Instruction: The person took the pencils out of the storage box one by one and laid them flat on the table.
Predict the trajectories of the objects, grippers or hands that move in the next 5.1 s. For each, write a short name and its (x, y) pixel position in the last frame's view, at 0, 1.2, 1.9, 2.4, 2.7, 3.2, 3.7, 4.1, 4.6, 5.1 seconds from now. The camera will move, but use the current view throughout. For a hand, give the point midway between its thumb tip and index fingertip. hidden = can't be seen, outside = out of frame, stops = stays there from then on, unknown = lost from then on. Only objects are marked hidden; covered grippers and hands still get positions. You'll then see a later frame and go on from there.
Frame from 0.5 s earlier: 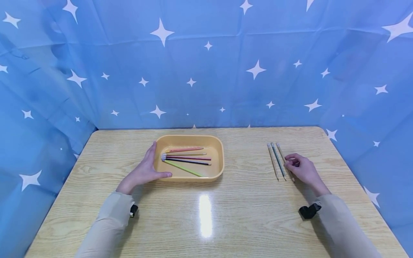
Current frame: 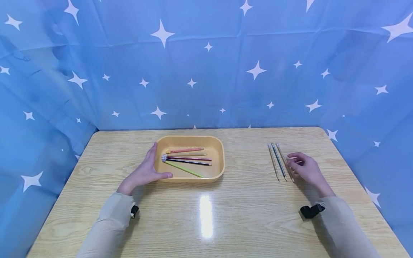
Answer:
lime green pencil: (182, 168) (182, 168) (182, 168) (182, 168) (182, 168) (182, 168) (183, 169) (183, 169) (183, 163) (185, 156)
right hand: (294, 159) (249, 154) (219, 156) (204, 162) (195, 166) (188, 169) (189, 171) (189, 170) (189, 165) (190, 158)

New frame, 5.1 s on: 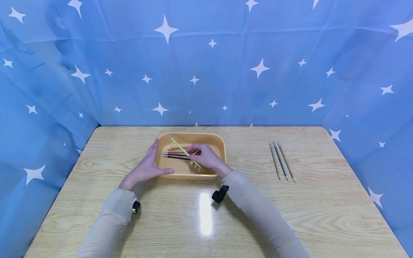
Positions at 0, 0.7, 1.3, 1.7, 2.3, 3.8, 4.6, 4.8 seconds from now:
lime green pencil: (187, 153) (192, 150) (205, 148) (219, 147) (233, 151) (284, 159) (292, 162) (293, 162)
right hand: (192, 156) (196, 150) (211, 148) (225, 147) (238, 150) (289, 157) (298, 161) (298, 162)

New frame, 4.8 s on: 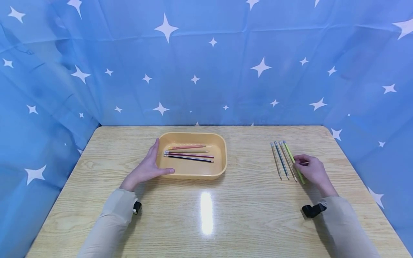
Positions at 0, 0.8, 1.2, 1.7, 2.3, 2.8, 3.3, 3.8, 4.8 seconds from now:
right hand: (300, 162) (299, 159) (291, 155) (275, 156) (256, 156) (246, 154) (236, 152) (222, 153) (196, 158)

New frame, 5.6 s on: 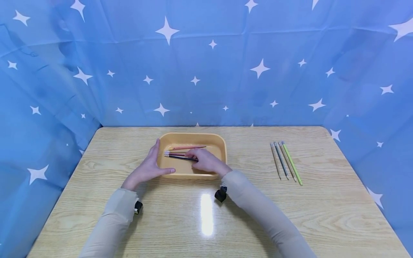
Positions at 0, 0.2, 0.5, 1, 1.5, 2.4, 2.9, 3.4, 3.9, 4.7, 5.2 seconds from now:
black pencil: (189, 159) (189, 161) (189, 162) (189, 161) (188, 154) (201, 147) (215, 143) (231, 147) (247, 153) (273, 158) (278, 164)
right hand: (194, 161) (196, 160) (196, 160) (194, 160) (194, 156) (207, 149) (222, 146) (238, 148) (254, 154) (279, 158) (285, 162)

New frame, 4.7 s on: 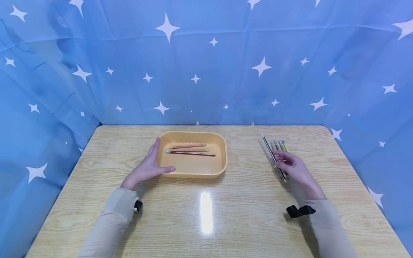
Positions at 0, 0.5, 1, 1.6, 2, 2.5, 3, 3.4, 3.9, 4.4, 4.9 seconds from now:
right hand: (280, 157) (285, 161) (283, 160) (280, 163) (279, 163) (279, 163) (277, 159) (267, 158) (252, 153) (234, 149) (216, 149)

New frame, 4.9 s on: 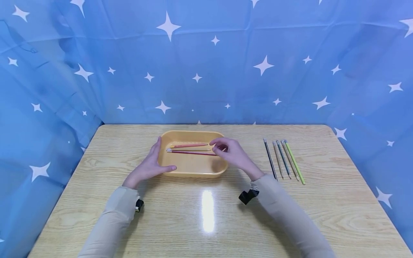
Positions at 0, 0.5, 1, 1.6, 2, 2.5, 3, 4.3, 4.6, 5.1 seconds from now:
dark red striped pencil: (192, 153) (192, 153) (192, 153) (191, 152) (191, 155) (192, 156) (192, 159) (193, 146) (198, 144) (213, 142)
right hand: (217, 148) (207, 149) (200, 151) (197, 152) (199, 155) (202, 155) (203, 156) (201, 150) (205, 148) (220, 146)

